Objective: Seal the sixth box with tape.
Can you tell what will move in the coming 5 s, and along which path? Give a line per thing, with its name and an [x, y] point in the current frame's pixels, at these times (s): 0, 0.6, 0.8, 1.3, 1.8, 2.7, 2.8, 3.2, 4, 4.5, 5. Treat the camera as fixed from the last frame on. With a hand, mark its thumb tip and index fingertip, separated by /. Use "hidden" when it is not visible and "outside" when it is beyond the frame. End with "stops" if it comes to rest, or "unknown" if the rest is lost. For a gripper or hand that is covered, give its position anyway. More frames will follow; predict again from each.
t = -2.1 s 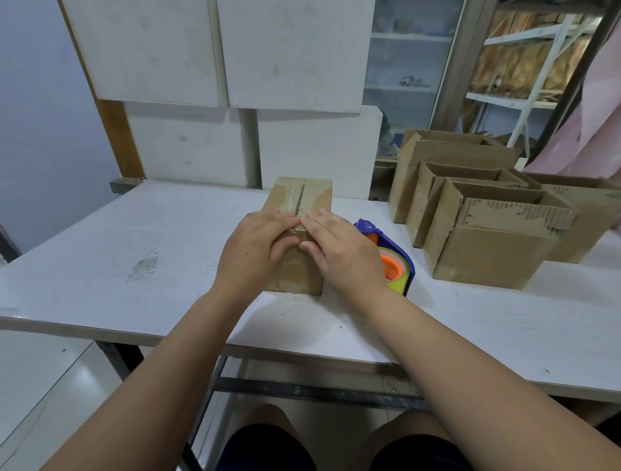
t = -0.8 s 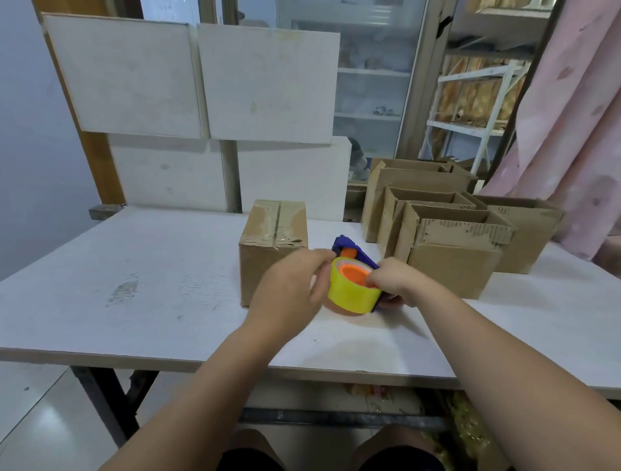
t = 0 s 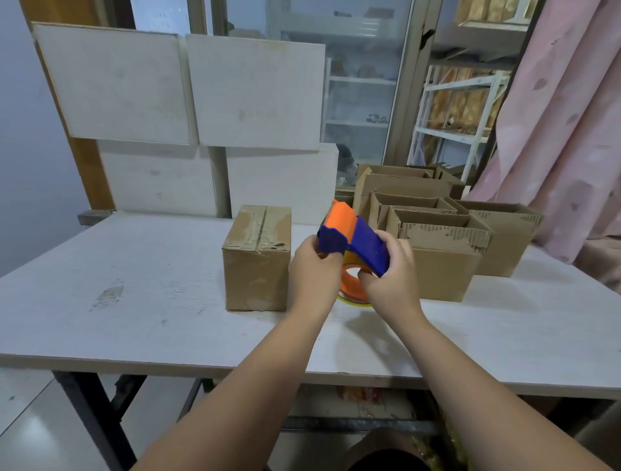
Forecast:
blue and orange tape dispenser with yellow roll: [354, 253] [349, 247] [349, 241] [344, 232] [331, 224] [314, 233] [312, 230] [288, 240] [268, 234] [260, 216] [271, 226]
left hand: [333, 251]/[337, 253] [315, 227]/[329, 222] [318, 232]/[314, 211] [286, 215]/[293, 209] [277, 214]/[293, 207] [259, 227]/[272, 218] [255, 223]/[264, 216] [229, 231]/[243, 223] [216, 232]/[230, 228] [224, 223]/[226, 230] [203, 228]/[208, 234]
right hand: [361, 272]/[366, 234] [358, 272]/[367, 237] [359, 268]/[368, 229] [362, 255]/[366, 215] [356, 244]/[355, 203] [341, 253]/[341, 213] [340, 251]/[341, 211] [311, 263]/[319, 218] [291, 259]/[304, 213] [306, 229]/[301, 165] [310, 237]/[302, 182]

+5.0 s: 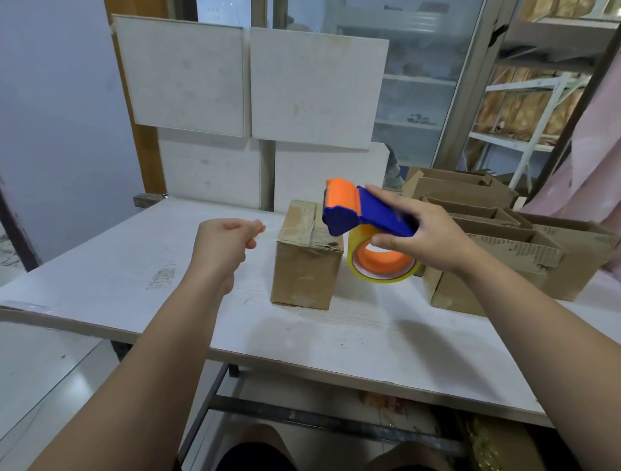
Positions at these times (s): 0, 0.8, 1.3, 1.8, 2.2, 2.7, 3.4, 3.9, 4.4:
blue and orange tape dispenser with yellow roll: [374, 230] [373, 238] [370, 240] [363, 251] [358, 254] [360, 253] [358, 256] [360, 255] [377, 261]
left hand: [260, 220]/[264, 227] [265, 220]/[269, 228] [262, 224]/[267, 232] [264, 245]/[265, 251] [268, 244]/[272, 256] [248, 241]/[256, 236] [299, 253]/[292, 235] [321, 251]/[312, 235] [317, 252]/[309, 246]
right hand: [368, 239]/[366, 183] [372, 246]/[372, 193] [368, 247]/[366, 194] [358, 258]/[359, 209] [353, 262]/[356, 211] [352, 261]/[351, 210] [353, 256]/[356, 213] [357, 255]/[360, 211] [370, 264]/[367, 217]

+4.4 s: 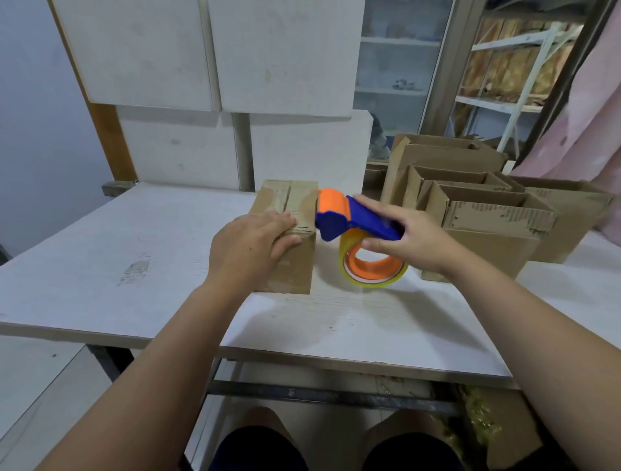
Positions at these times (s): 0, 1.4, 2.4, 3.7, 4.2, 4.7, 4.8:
blue and orange tape dispenser with yellow roll: [364, 238] [408, 244] [393, 235] [400, 293] [376, 266] [365, 279] [365, 279]
left hand: [298, 233]/[290, 227] [297, 230]/[295, 220] [321, 266]/[318, 231] [325, 262]/[312, 262] [291, 256]/[315, 242] [307, 233]/[326, 197] [305, 234]/[326, 193]
right hand: [356, 242]/[350, 191] [392, 236]/[374, 192] [360, 227]/[339, 206] [394, 271]/[389, 291] [369, 243]/[391, 260] [364, 227]/[351, 208] [351, 236]/[331, 211]

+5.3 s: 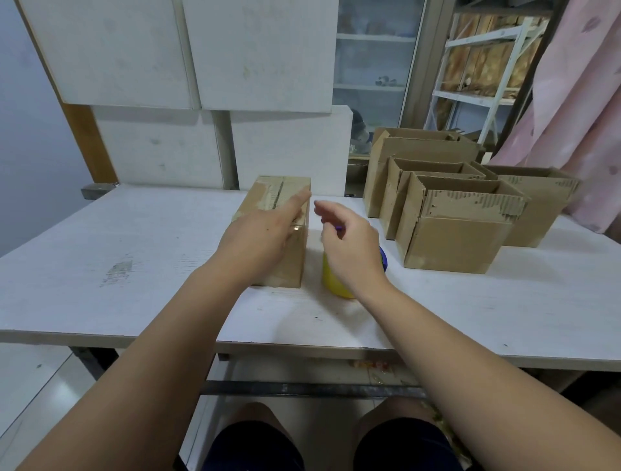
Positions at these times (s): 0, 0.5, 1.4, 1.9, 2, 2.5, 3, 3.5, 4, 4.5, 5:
left hand: [283, 220]/[305, 183] [215, 217]/[226, 204] [235, 233]/[244, 209] [243, 234]/[245, 215] [245, 239]/[243, 217] [247, 237]/[243, 220] [267, 213]/[279, 210] [261, 230]/[272, 214] [248, 228]/[264, 204] [246, 231]/[259, 208] [241, 227]/[239, 201]
right hand: [331, 225]/[315, 201] [309, 226]/[299, 219] [304, 231]/[300, 218] [302, 230]/[300, 221] [302, 229]/[300, 221] [297, 232]/[301, 220] [282, 210]/[278, 206] [285, 231]/[285, 209] [286, 228]/[283, 210] [291, 230]/[284, 211] [293, 228]/[285, 211]

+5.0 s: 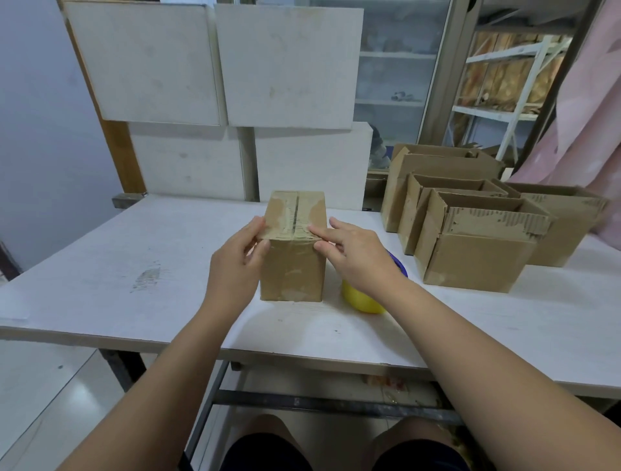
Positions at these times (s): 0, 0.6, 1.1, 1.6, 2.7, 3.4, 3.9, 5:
small taped cardboard box: [293, 245] [300, 148] [401, 148] [505, 198] [587, 292] [578, 311] [591, 308] outside
left hand: [266, 239]/[265, 214] [240, 196]/[237, 170] [334, 204]/[339, 191] [454, 189]/[431, 186] [485, 266]/[491, 251] [543, 269]/[558, 275] [594, 273]/[569, 261] [609, 313]/[583, 254]
right hand: [316, 241]/[308, 225] [325, 197]/[358, 161] [378, 227]/[501, 118] [497, 258]/[604, 185] outside [615, 300]/[600, 274] outside outside

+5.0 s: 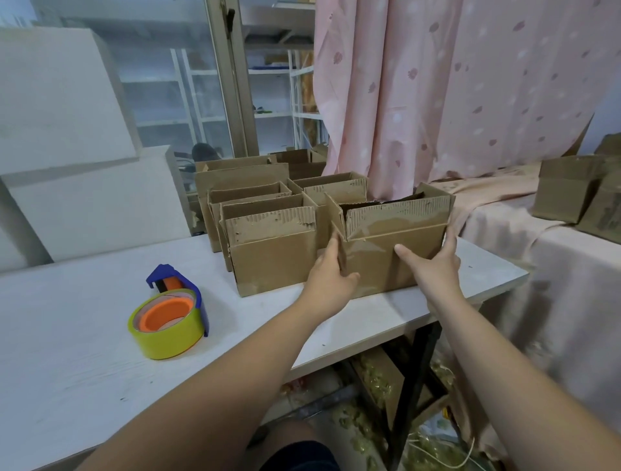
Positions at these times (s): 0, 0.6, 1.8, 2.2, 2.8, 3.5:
small taped cardboard box: [390, 243] [363, 229] [355, 220] stops
blue and orange tape dispenser with yellow roll: [169, 314] [169, 314] [169, 314] [169, 314] [164, 309] [146, 286]
left hand: [362, 274]/[343, 230] [327, 278]/[323, 247] [276, 277]/[282, 254] [185, 264]/[201, 248] [130, 297]/[150, 308] [119, 291]/[113, 275]
right hand: [396, 243]/[447, 222] [365, 239]/[413, 212] [324, 270]/[318, 274] [228, 268]/[221, 275] [184, 298]/[179, 292] [160, 274]/[156, 262]

